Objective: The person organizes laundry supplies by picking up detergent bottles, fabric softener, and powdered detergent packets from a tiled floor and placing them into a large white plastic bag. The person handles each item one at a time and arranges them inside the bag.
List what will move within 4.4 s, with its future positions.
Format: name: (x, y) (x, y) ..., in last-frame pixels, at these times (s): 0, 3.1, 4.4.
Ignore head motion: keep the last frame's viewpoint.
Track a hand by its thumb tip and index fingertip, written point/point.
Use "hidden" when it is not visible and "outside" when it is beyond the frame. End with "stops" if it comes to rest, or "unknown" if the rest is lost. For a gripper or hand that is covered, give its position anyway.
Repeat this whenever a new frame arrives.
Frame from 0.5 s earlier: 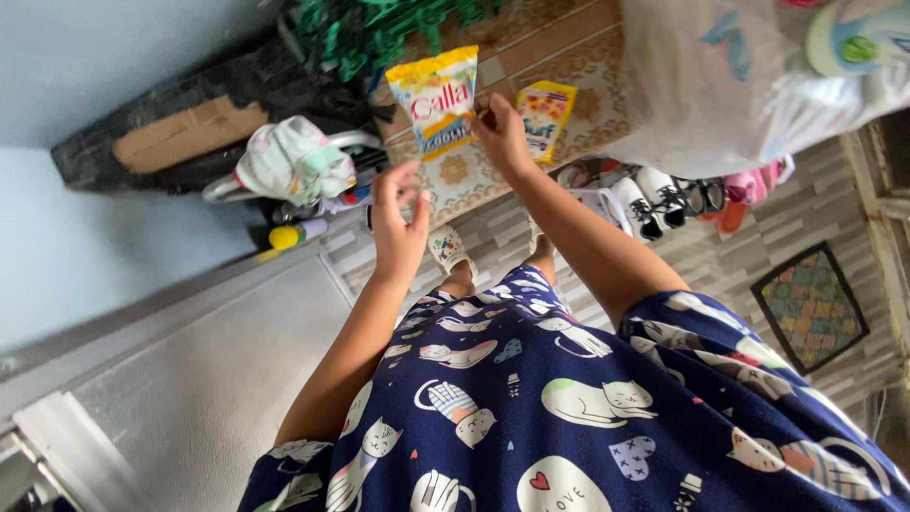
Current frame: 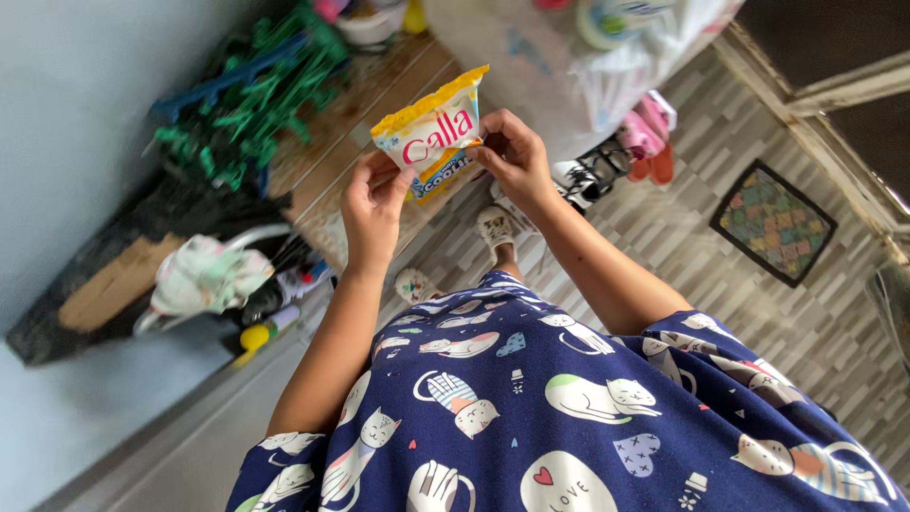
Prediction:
left hand: (409, 174)/(398, 159) (508, 144)/(510, 129) (399, 220)/(391, 205)

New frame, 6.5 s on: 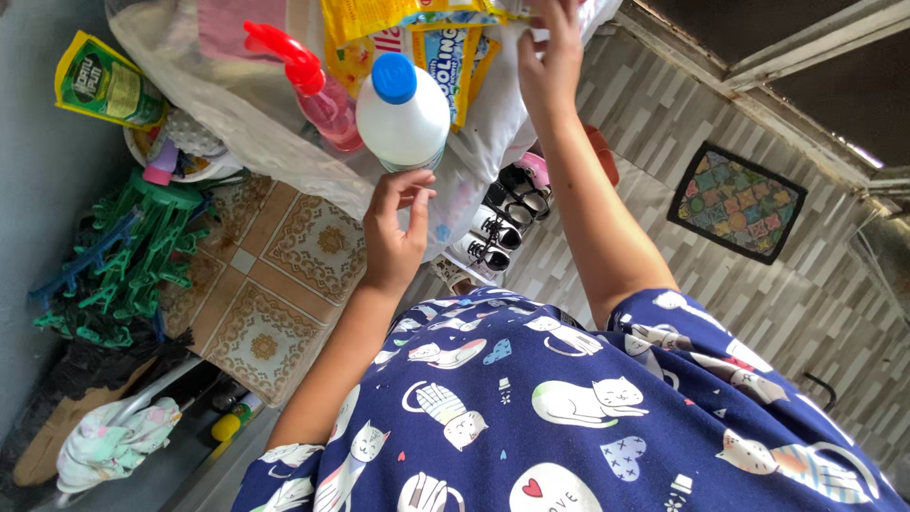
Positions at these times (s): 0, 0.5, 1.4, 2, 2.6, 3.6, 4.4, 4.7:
pink spray bottle with red trigger: (321, 100) (321, 100) (320, 191) (351, 348) (364, 301) (275, 170) (313, 155) (313, 155)
left hand: (424, 190)/(425, 174) (364, 110)/(301, 73) (356, 220)/(297, 192) (378, 363)/(340, 351) (358, 353)/(339, 330) (299, 215)/(238, 175) (303, 216)/(216, 175) (267, 264)/(168, 240)
right hand: (527, 32)/outside (488, 132)/(503, 81) (400, 251)/(401, 205) (345, 382)/(307, 364) (360, 328)/(338, 300) (328, 339)/(315, 288) (333, 327)/(320, 273) (321, 334)/(294, 281)

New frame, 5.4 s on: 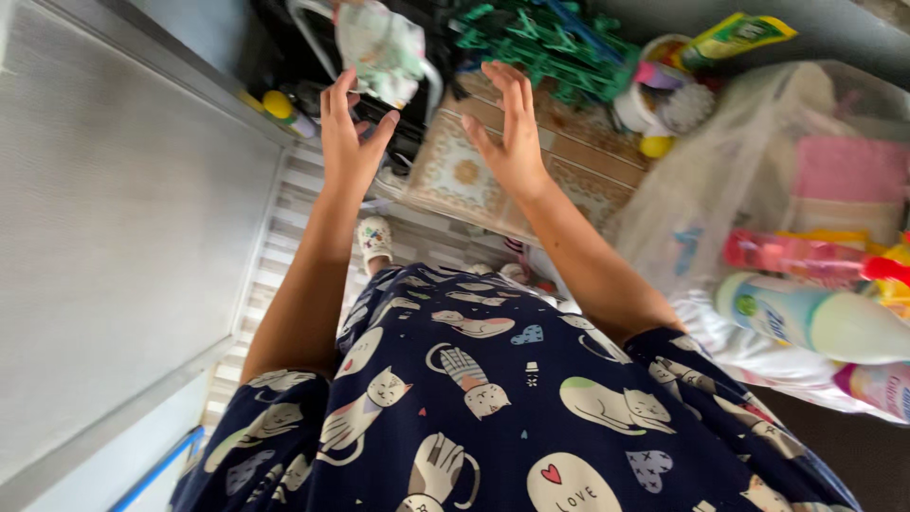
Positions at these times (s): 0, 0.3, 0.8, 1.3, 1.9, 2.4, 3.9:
pale green patterned cloth: (380, 51) (388, 43) (379, 36) (365, 16) (479, 162) (565, 174) (503, 150)
left hand: (396, 118)/(355, 70) (373, 95)/(336, 66) (370, 70)/(366, 58) (361, 58)/(363, 54) (438, 147)/(451, 135) (503, 210)/(518, 204) (465, 223)/(463, 194)
right hand: (466, 120)/(485, 72) (420, 76)/(424, 32) (394, 84)/(368, 21) (397, 74)/(370, 15) (459, 197)/(452, 162) (537, 215)/(540, 183) (483, 185)/(462, 147)

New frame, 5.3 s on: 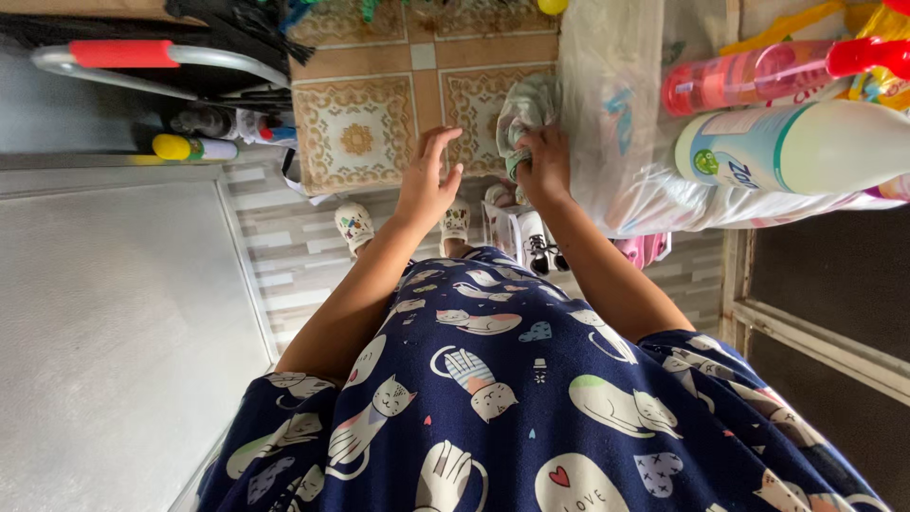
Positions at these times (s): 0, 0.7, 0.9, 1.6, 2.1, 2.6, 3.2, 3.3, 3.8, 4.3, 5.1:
pale green patterned cloth: (528, 121) (321, 187) (277, 184) (252, 173) (187, 140) (121, 79) (193, 60) (188, 89) stops
left hand: (458, 169)/(455, 133) (323, 187)/(292, 136) (266, 175)/(248, 152) (216, 196)/(207, 185) (229, 163)/(224, 143) (92, 65)/(19, 23) (248, 152)/(243, 124) (251, 228)/(261, 221) (274, 263)/(274, 256) (582, 178)/(619, 154) (766, 156)/(860, 90)
right hand: (527, 161)/(519, 145) (338, 161)/(322, 142) (311, 170)/(285, 136) (309, 83)/(273, 65) (257, 165)/(222, 115) (208, 135)/(206, 79) (294, 154)/(270, 84) (315, 163)/(301, 100) (468, 225)/(477, 176) (638, 219)/(656, 179) unknown

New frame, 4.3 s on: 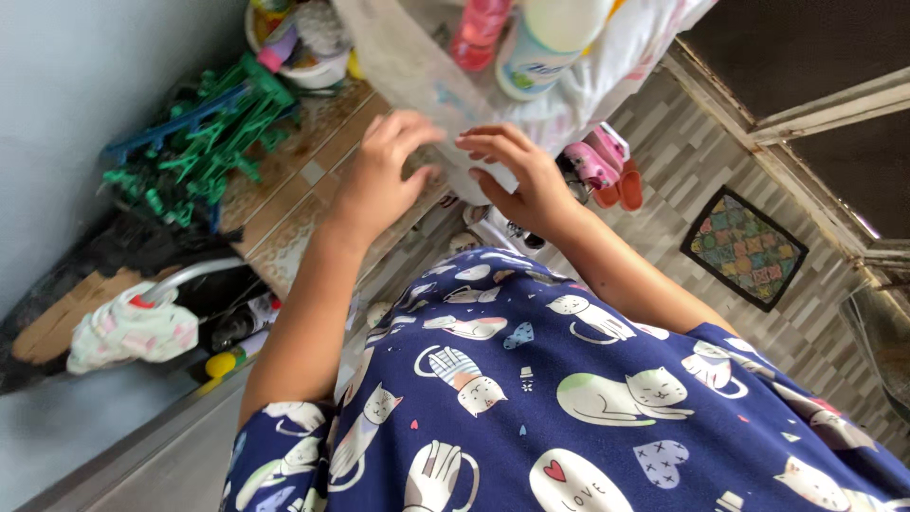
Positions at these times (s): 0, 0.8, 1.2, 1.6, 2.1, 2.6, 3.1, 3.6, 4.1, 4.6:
white Zonrox bleach bottle with blue cap: (552, 40) (552, 40) (552, 40) (541, 4) (547, 16) (465, 66) (326, 195) (247, 256) (226, 241) (239, 249)
left hand: (427, 177)/(433, 142) (548, 55)/outside (547, 60)/outside (548, 71)/outside (543, 69)/outside (452, 139)/(418, 48) (305, 230)/(295, 200) (225, 306)/(223, 261) (208, 306)/(169, 250) (104, 311)/(112, 256)

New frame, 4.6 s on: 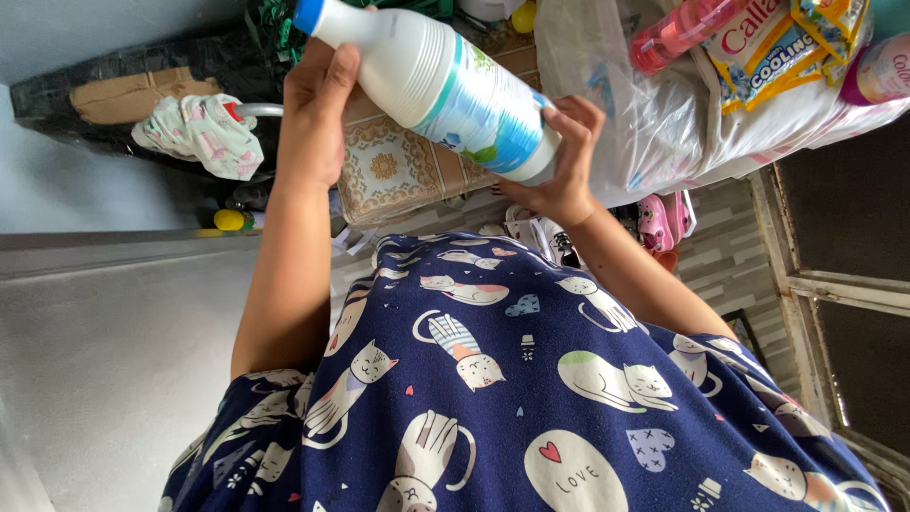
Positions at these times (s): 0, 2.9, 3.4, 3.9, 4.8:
white Zonrox bleach bottle with blue cap: (444, 88) (446, 133) (452, 140) (438, 110) (343, 40)
right hand: (501, 170)/(553, 110) (484, 222)/(486, 181) (480, 235)/(492, 178) (451, 198)/(468, 119) (357, 92)/(371, 28)

